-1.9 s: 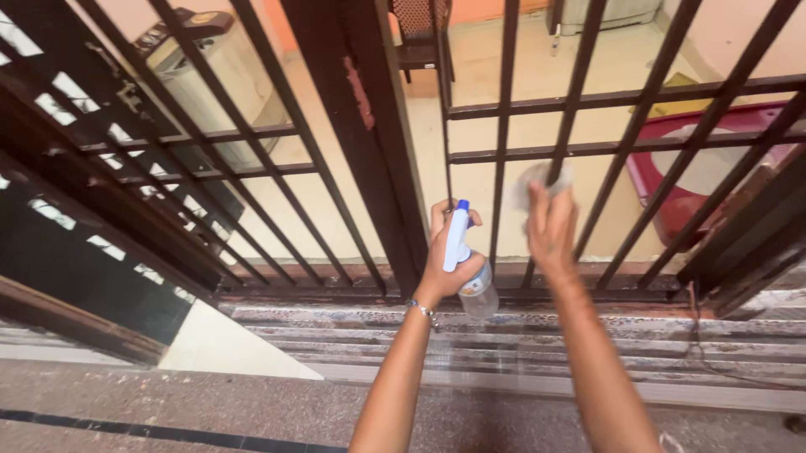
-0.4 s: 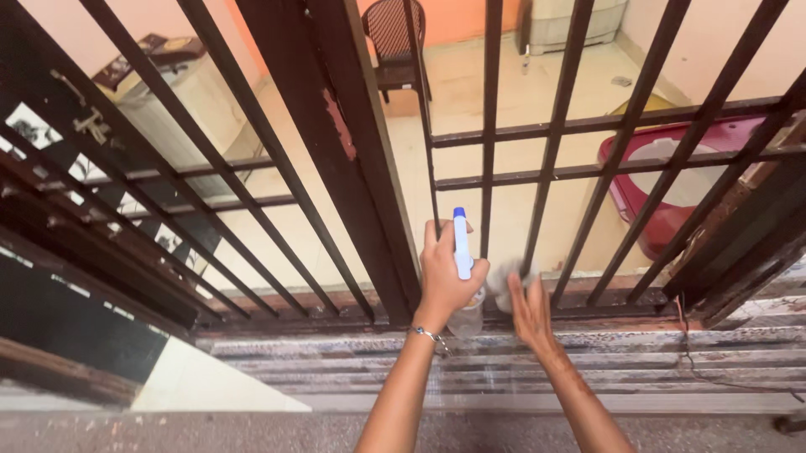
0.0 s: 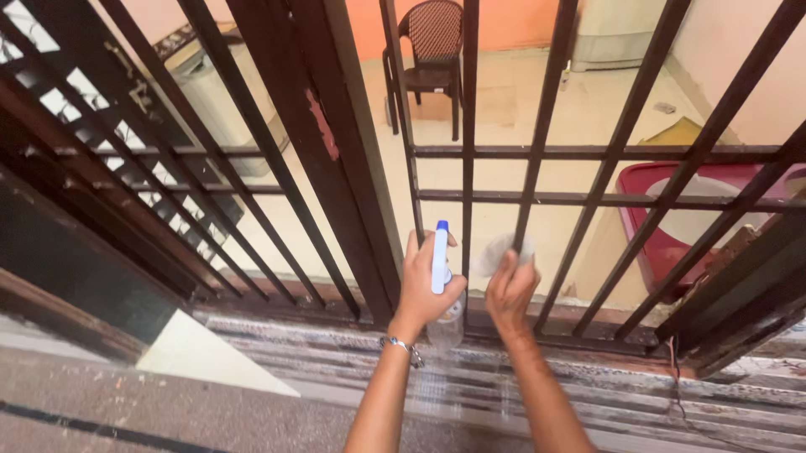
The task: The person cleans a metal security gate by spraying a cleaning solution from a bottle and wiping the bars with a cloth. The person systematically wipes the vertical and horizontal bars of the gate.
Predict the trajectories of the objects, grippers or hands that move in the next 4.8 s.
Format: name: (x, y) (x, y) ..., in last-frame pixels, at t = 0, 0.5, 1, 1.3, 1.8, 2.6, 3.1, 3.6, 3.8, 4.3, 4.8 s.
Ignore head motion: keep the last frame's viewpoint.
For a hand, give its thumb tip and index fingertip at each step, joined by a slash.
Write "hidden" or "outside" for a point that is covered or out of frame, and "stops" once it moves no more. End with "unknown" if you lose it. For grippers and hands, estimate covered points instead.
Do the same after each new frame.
grey-white cleaning cloth: (504, 257) (497, 293) (507, 271) (495, 306) (503, 258) (508, 250) (541, 319) (565, 237) (544, 288) (563, 224) (531, 308)
right hand: (511, 250)/(502, 263) (507, 296)/(501, 288) (517, 263)/(505, 249) (501, 310)/(502, 293) (507, 258)/(506, 246) (525, 239)/(505, 243) (556, 329)/(543, 313) (568, 243)/(555, 249) (553, 288)/(544, 287) (592, 234)/(587, 210) (549, 306)/(537, 303)

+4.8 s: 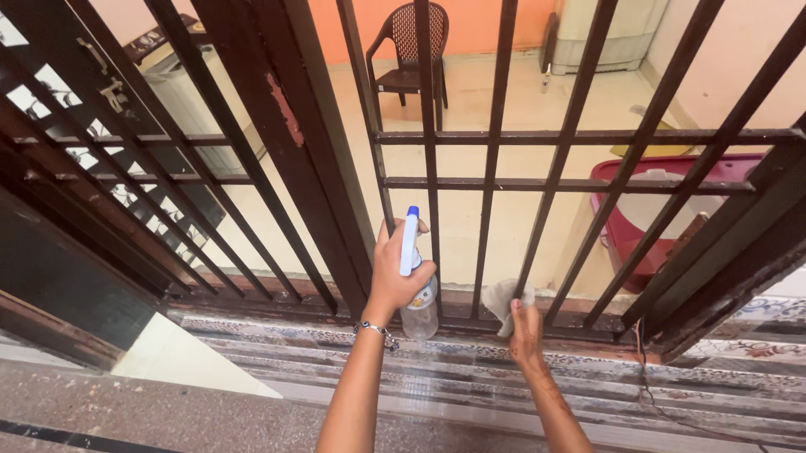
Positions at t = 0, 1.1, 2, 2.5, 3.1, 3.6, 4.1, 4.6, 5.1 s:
grey-white cleaning cloth: (506, 302) (534, 222) (640, 320) (572, 257) (584, 233) (552, 301) (597, 216) (549, 301) (585, 240)
right hand: (523, 299)/(513, 298) (535, 232)/(526, 226) (651, 335)/(647, 319) (572, 250)/(572, 239) (583, 238)/(589, 226) (560, 294)/(548, 287) (605, 199)/(587, 208) (546, 284)/(548, 285) (568, 230)/(568, 235)

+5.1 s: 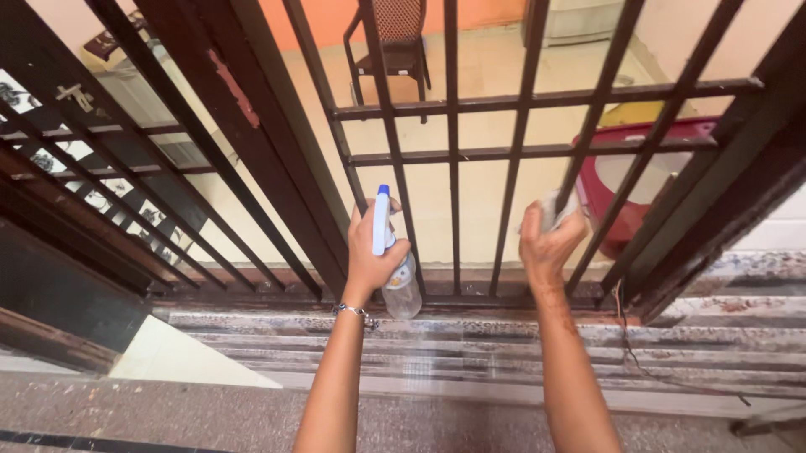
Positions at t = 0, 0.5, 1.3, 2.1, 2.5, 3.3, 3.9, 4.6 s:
clear spray bottle with white and blue nozzle: (394, 257) (438, 300) (487, 268) (485, 269) (483, 267) (482, 268) (483, 272) (480, 274)
grey-white cleaning cloth: (554, 211) (528, 275) (630, 182) (597, 224) (592, 226) (587, 234) (622, 183) (606, 292)
left hand: (403, 242)/(396, 211) (470, 290)/(445, 253) (500, 246)/(478, 221) (499, 245)/(481, 223) (499, 243)/(478, 218) (497, 244)/(479, 216) stops
right hand: (537, 203)/(539, 208) (526, 267)/(522, 265) (632, 173)/(624, 174) (600, 224)/(593, 230) (598, 222)/(590, 224) (600, 234)/(581, 240) (629, 182)/(632, 173) (627, 302)/(630, 287)

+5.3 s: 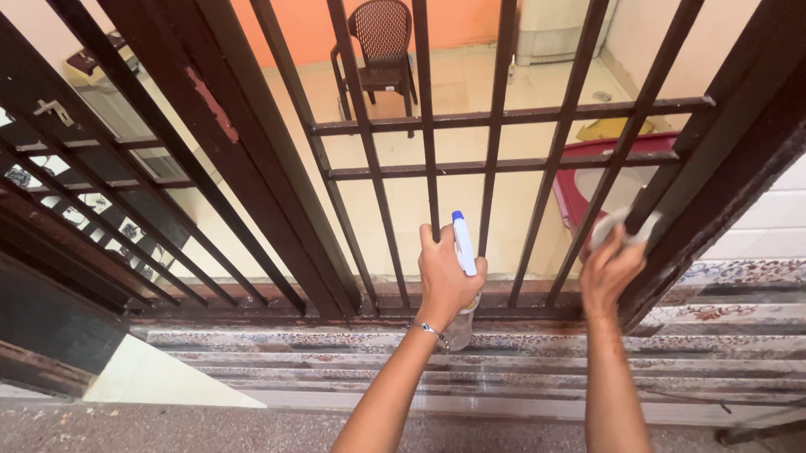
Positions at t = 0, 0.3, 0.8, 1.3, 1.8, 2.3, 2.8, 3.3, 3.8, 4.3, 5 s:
grey-white cleaning cloth: (620, 230) (588, 282) (670, 172) (584, 285) (674, 159) (586, 284) outside (678, 256) (721, 205) (602, 327) (710, 202)
right hand: (618, 226)/(619, 218) (587, 281)/(595, 276) (670, 172)/(674, 158) (583, 287)/(588, 284) (668, 175)/(685, 166) (585, 285)/(590, 281) (798, 230)/(789, 238) (627, 249)/(664, 228) (662, 215)/(686, 184) (603, 349)/(598, 309) (655, 215)/(642, 195)

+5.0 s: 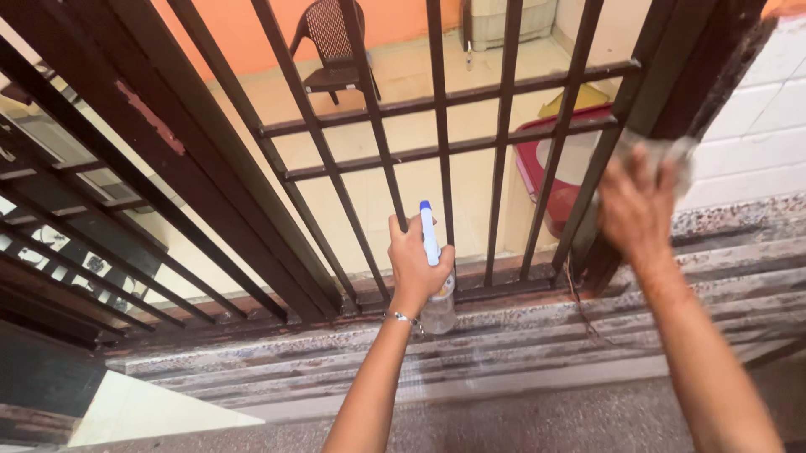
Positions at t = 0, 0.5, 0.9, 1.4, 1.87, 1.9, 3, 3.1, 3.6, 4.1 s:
grey-white cleaning cloth: (657, 164) (600, 260) (604, 259) (558, 269) (551, 264) (551, 264) (550, 273) (552, 284) (518, 284) (519, 287)
right hand: (611, 182)/(598, 165) (574, 276)/(569, 258) (587, 277)/(579, 252) (558, 300)/(547, 270) (532, 284)/(529, 263) (531, 283)/(529, 263) (534, 292)/(532, 271) (535, 298)/(536, 278) (494, 298)/(499, 270) (493, 294)/(496, 271)

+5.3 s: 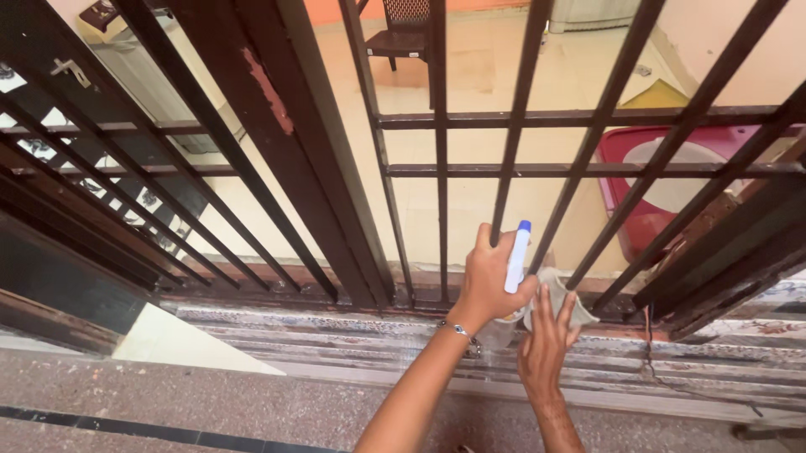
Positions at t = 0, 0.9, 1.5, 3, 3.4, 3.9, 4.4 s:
clear spray bottle with white and blue nozzle: (510, 287) (436, 319) (441, 313) (443, 315) (419, 328) (387, 318) (379, 305)
grey-white cleaning cloth: (558, 299) (540, 295) (548, 304) (506, 300) (511, 306) (470, 303) (470, 303)
left hand: (531, 275)/(523, 235) (457, 300)/(449, 261) (453, 293)/(446, 257) (455, 291)/(446, 256) (426, 312)/(418, 271) (399, 296)/(388, 257) (399, 280)/(385, 249)
right hand: (539, 334)/(535, 291) (528, 316)/(527, 280) (538, 333)/(533, 291) (497, 325)/(498, 292) (495, 329)/(502, 298) (460, 321)/(459, 285) (462, 327)/(458, 294)

